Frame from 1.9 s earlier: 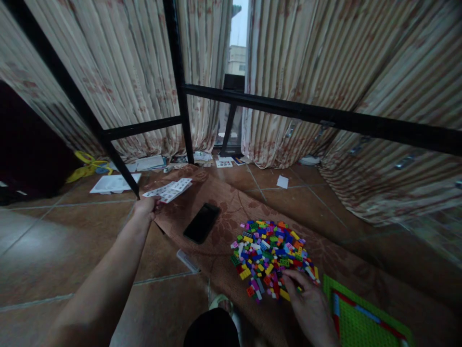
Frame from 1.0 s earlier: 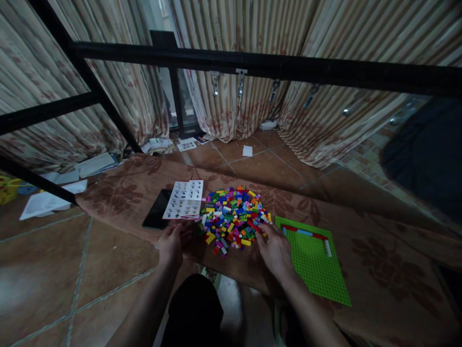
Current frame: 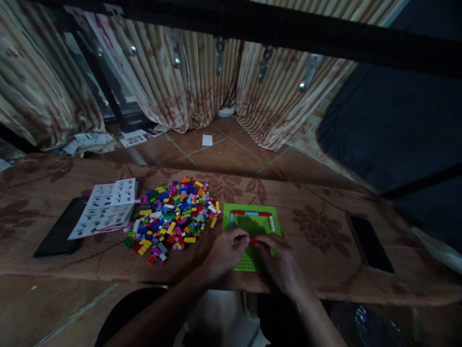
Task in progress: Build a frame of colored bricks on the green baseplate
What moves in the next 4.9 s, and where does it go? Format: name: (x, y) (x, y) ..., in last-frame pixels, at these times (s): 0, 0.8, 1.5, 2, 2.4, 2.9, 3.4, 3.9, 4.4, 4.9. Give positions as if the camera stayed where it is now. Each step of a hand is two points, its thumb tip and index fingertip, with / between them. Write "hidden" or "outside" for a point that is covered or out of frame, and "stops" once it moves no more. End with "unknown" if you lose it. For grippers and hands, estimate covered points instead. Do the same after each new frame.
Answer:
long red brick: (253, 241) (281, 239) (280, 239) (280, 239) (278, 239) (278, 238) (277, 238) stops
left hand: (249, 238)/(252, 240) (240, 219)/(242, 218) (237, 218)/(240, 217) (236, 218)/(238, 217) (233, 224)/(235, 222) (232, 228)/(233, 224) (231, 229)/(232, 226) (230, 231)/(233, 227) (229, 229)/(231, 227) (292, 273)/(288, 269)
right hand: (260, 244)/(254, 242) (282, 243)/(280, 242) (277, 238)/(277, 242) (276, 238)/(277, 243) (276, 238)/(276, 245) (276, 238)/(276, 244) (275, 237)/(275, 243) (278, 237)/(279, 246) (277, 232)/(278, 241) (223, 238)/(222, 247)

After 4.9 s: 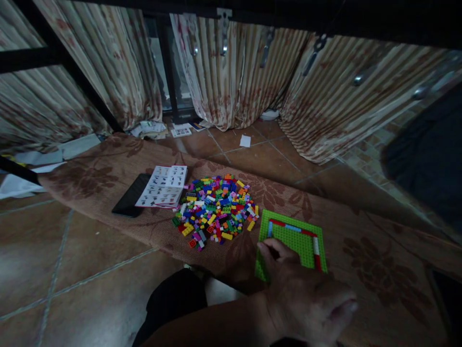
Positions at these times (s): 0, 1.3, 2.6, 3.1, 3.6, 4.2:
dark blue brick: hidden (223, 203) (273, 237) (292, 246) (290, 241) (294, 236)
left hand: (358, 313)/(347, 306) (305, 249)/(308, 254) outside outside outside outside
right hand: (263, 244)/(259, 252) (225, 204)/(219, 202) (278, 237)/(271, 228) (295, 243)/(291, 235) (296, 242)/(289, 234) (299, 240)/(294, 233)

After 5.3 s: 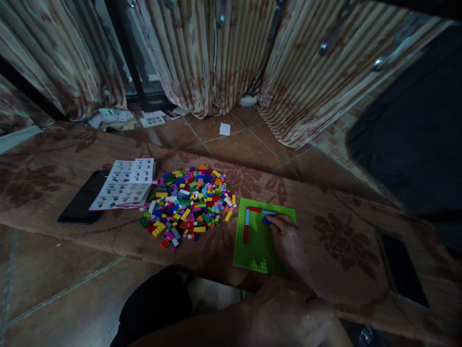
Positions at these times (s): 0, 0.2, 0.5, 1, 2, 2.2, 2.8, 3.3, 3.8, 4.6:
dark blue brick: (266, 220) (269, 219) (268, 218) (257, 219) (254, 220) stops
left hand: (328, 327)/(322, 321) (321, 311)/(314, 308) (316, 303)/(315, 304) (319, 313)/(316, 310) (320, 313)/(311, 311) (319, 311)/(312, 310) (318, 313)/(312, 310) (317, 313)/(308, 311) (316, 308)/(311, 307) (316, 309)/(307, 307)
right hand: (272, 224)/(264, 219) (276, 225)/(270, 215) (275, 223)/(272, 218) (260, 223)/(258, 218) (259, 225)/(253, 215) (257, 225)/(252, 215) (256, 225)/(252, 217) (256, 225)/(250, 215) (260, 227)/(260, 213) (255, 225)/(252, 216)

